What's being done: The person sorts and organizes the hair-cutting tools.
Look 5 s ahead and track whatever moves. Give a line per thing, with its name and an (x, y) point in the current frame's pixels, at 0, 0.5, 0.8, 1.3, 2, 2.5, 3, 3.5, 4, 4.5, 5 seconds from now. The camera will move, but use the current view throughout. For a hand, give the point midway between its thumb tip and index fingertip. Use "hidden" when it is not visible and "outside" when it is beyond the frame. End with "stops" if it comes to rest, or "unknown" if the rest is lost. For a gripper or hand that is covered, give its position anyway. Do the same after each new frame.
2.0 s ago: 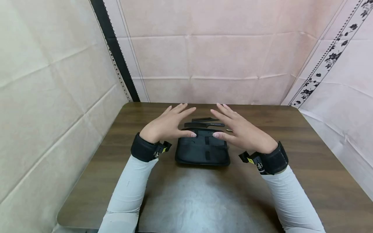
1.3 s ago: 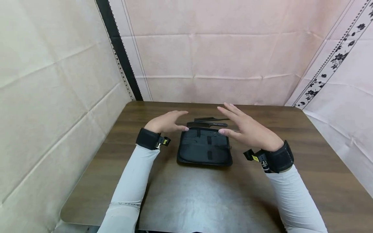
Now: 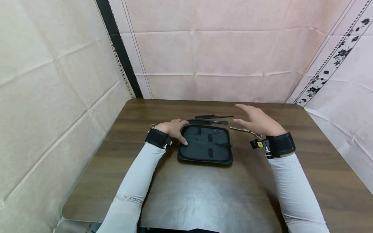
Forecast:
silver hair-cutting scissors: (246, 131) (246, 131) (246, 131) (246, 131) (246, 131) (244, 131) (244, 131) (245, 131) (240, 126) (231, 129) (229, 133)
right hand: (233, 113) (238, 115) (247, 118) (259, 130) (258, 134) (259, 135) (258, 136) (259, 136) (255, 132) (249, 131) (247, 133)

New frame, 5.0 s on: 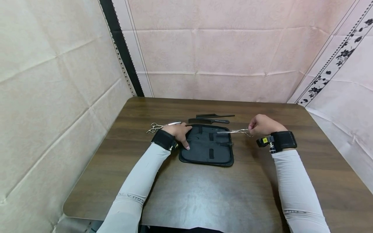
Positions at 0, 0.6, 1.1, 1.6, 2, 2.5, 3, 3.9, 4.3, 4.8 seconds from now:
silver hair-cutting scissors: (234, 132) (235, 134) (233, 134) (231, 135) (231, 135) (229, 136) (228, 136) (223, 136) (220, 137) (218, 136)
right hand: (249, 133) (249, 134) (247, 135) (245, 135) (243, 136) (241, 137) (240, 137) (236, 139) (234, 139) (231, 139)

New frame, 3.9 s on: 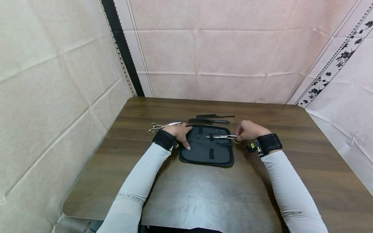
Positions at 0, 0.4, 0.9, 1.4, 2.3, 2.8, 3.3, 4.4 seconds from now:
silver hair-cutting scissors: (223, 137) (220, 137) (218, 137) (218, 137) (216, 137) stops
right hand: (236, 139) (234, 139) (231, 139) (230, 138) (228, 139) (228, 139) (228, 139) (225, 139)

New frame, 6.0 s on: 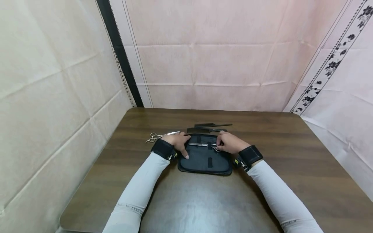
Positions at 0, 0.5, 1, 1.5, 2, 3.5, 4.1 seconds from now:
right hand: (216, 148) (215, 148) (215, 148) (214, 149) (214, 149) (218, 133) (220, 136)

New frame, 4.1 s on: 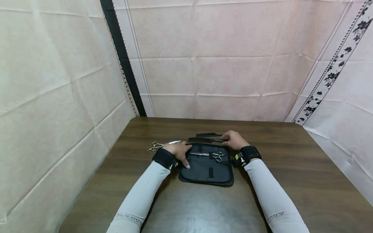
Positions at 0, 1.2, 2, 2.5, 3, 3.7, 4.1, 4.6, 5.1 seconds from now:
wide black comb with handle: (208, 140) (212, 139) (219, 137) (226, 144) (231, 152) (236, 159) (236, 161) stops
right hand: (220, 142) (226, 142) (232, 130) (238, 130) (244, 138) (252, 149) (253, 153) (252, 154) (252, 156)

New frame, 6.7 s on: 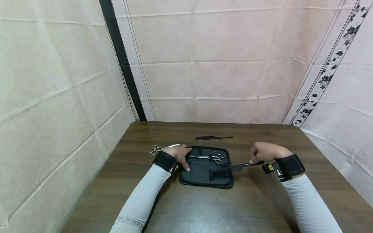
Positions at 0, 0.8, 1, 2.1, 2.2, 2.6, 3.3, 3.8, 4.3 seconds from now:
right hand: (251, 163) (251, 163) (251, 163) (250, 168) (250, 168) (248, 169) (246, 170) stops

